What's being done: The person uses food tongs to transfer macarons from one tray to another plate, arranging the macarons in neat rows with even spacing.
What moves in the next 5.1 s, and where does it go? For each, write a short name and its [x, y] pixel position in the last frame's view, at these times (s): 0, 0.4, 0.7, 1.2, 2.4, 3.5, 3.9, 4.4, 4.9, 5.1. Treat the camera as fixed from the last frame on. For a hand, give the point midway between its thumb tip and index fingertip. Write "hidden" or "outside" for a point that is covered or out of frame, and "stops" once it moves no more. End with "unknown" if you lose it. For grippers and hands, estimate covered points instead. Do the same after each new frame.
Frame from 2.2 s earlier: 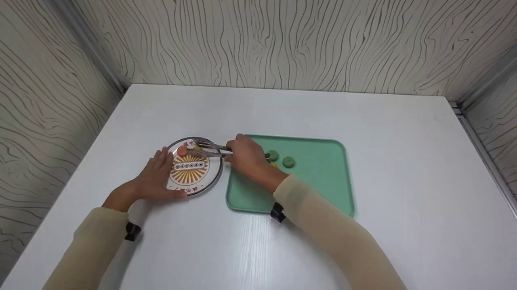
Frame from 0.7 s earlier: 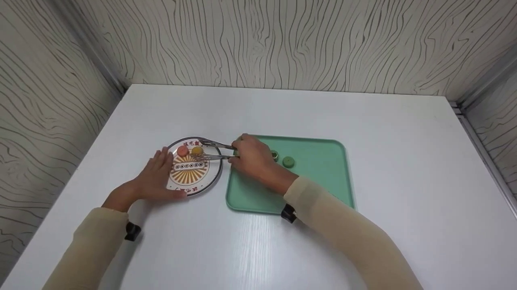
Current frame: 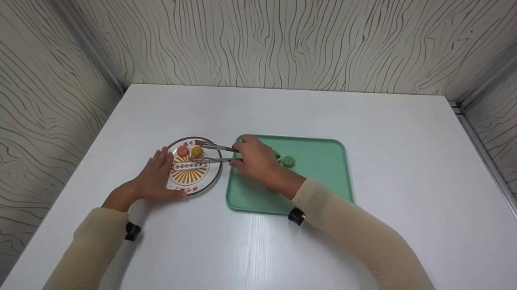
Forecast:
metal food tongs: [232, 154] [236, 155] [241, 155] [248, 155] [267, 157] [288, 159] [294, 159] [302, 161] [309, 162] [312, 164]
right hand: [238, 163] [242, 165] [247, 164] [253, 166] [273, 168] [292, 169] [297, 169] [305, 171] [312, 173] [316, 173]

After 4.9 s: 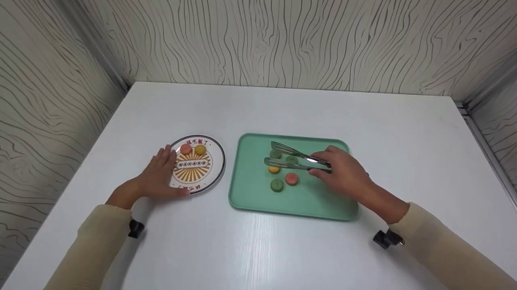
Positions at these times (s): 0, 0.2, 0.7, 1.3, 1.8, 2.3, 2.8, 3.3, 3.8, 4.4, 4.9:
metal food tongs: [313, 162] [316, 163] [323, 164] [327, 165] [326, 165] [326, 166] [326, 167] [326, 166] [326, 166] [327, 163] [327, 160]
right hand: [316, 172] [319, 173] [327, 175] [330, 175] [330, 176] [329, 177] [329, 177] [328, 177] [328, 177] [329, 174] [330, 171]

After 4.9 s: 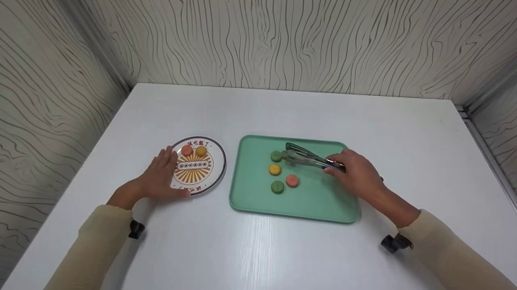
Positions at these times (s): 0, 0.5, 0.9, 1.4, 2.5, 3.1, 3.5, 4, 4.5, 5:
metal food tongs: [328, 163] [327, 161] [325, 161] [322, 160] [304, 160] [296, 159] [290, 157] [286, 156] [279, 154] [272, 154]
green macaron: [290, 154] [289, 153] [287, 151] [283, 150] [267, 155] [259, 153] [253, 153] [248, 151] [242, 149] [236, 150]
right hand: [331, 173] [330, 172] [328, 170] [324, 170] [307, 171] [299, 170] [293, 168] [288, 167] [282, 165] [275, 164]

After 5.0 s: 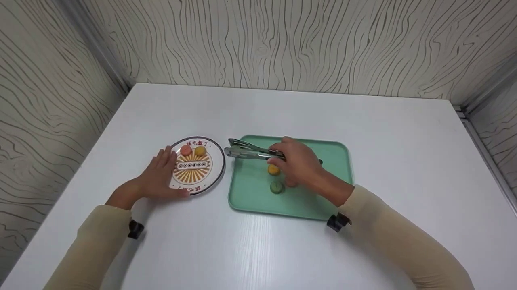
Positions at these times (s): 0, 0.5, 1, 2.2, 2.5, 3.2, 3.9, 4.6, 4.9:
metal food tongs: [271, 154] [264, 154] [258, 154] [246, 153] stops
green macaron: [235, 150] [229, 150] [224, 151] [214, 151] [213, 151] [211, 150] stops
right hand: [274, 164] [268, 165] [261, 166] [248, 165] [247, 164] [246, 162] [244, 161] [245, 162] [248, 162]

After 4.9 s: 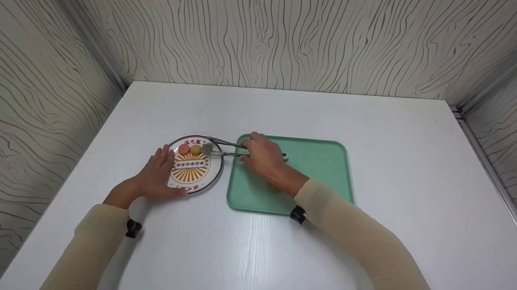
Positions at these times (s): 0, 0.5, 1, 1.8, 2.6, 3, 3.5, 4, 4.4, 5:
metal food tongs: [242, 150] [245, 149] [251, 149] [261, 152] [272, 154] [277, 155] [282, 156] [291, 156] [303, 158] [314, 164]
right hand: [247, 160] [248, 158] [254, 158] [264, 161] [274, 163] [280, 164] [285, 165] [294, 166] [304, 166] [316, 173]

